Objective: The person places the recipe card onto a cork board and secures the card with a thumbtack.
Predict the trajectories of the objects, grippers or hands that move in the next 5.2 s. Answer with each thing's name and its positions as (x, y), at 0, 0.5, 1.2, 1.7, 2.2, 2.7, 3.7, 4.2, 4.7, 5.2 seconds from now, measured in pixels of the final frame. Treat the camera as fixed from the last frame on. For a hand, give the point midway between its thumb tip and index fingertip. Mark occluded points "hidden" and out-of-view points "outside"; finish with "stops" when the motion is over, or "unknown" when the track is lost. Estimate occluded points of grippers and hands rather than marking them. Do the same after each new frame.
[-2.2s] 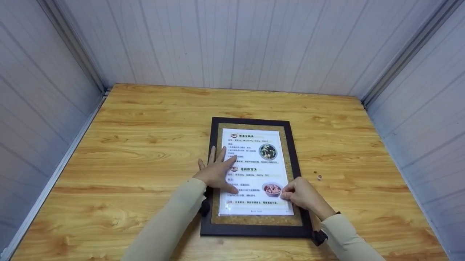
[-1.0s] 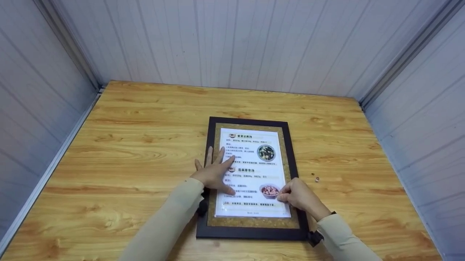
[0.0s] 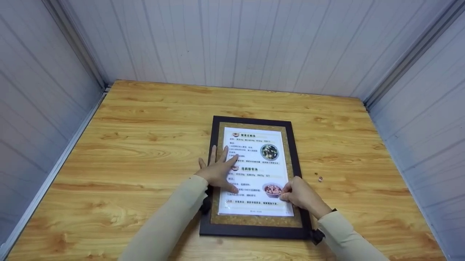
silver thumbtack: (316, 174) (316, 174) (316, 174) (316, 174) (316, 174) (316, 175) (316, 176) (308, 172) (271, 176) (243, 193)
right hand: (279, 197) (281, 196) (283, 198) (283, 197) (285, 192) (313, 172) (313, 175) (305, 171) (269, 176) (240, 192)

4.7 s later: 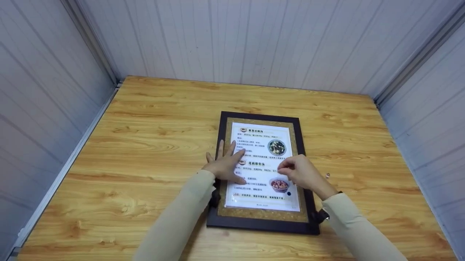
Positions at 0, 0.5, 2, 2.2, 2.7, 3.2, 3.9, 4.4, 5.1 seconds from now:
silver thumbtack: (278, 170) (250, 186) (231, 195) stops
right hand: (276, 170) (247, 185) (234, 193) stops

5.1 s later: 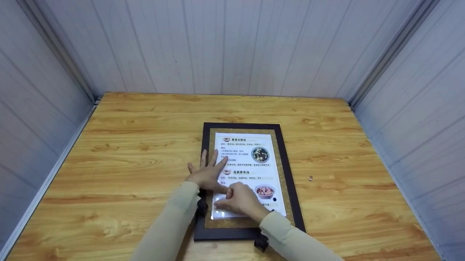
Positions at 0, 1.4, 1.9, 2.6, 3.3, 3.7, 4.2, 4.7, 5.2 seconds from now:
purple thumbtack: (311, 178) (311, 178) (313, 174) (307, 156) (293, 147) (282, 143) (270, 139) (267, 140) (266, 141)
right hand: (220, 202) (310, 174) (311, 173) (306, 155) (293, 148) (281, 143) (268, 140) (265, 140) (265, 141)

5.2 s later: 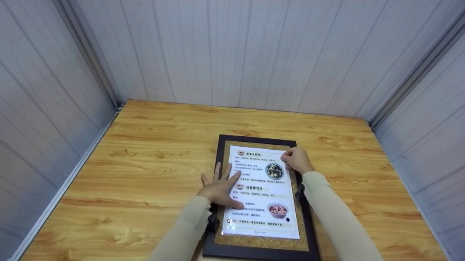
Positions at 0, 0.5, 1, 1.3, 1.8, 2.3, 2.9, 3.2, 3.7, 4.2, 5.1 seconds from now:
silver thumbtack: (326, 202) (326, 202) (326, 202) (326, 202) (326, 202) (326, 202) (326, 202) (326, 202) (325, 200) (319, 183) (300, 169)
right hand: (280, 157) (280, 157) (280, 158) (279, 159) (278, 159) (279, 157) (316, 181) (323, 195) (324, 200) (318, 183) (298, 170)

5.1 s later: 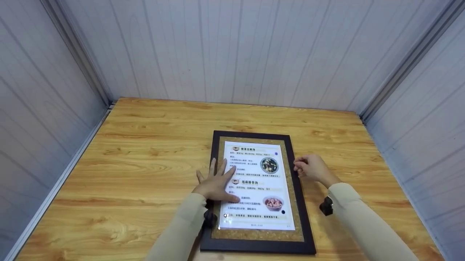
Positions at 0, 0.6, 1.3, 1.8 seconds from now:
silver thumbtack: (294, 162) (266, 157) (238, 150) (234, 148)
right hand: (292, 163) (263, 157) (236, 149) (232, 148)

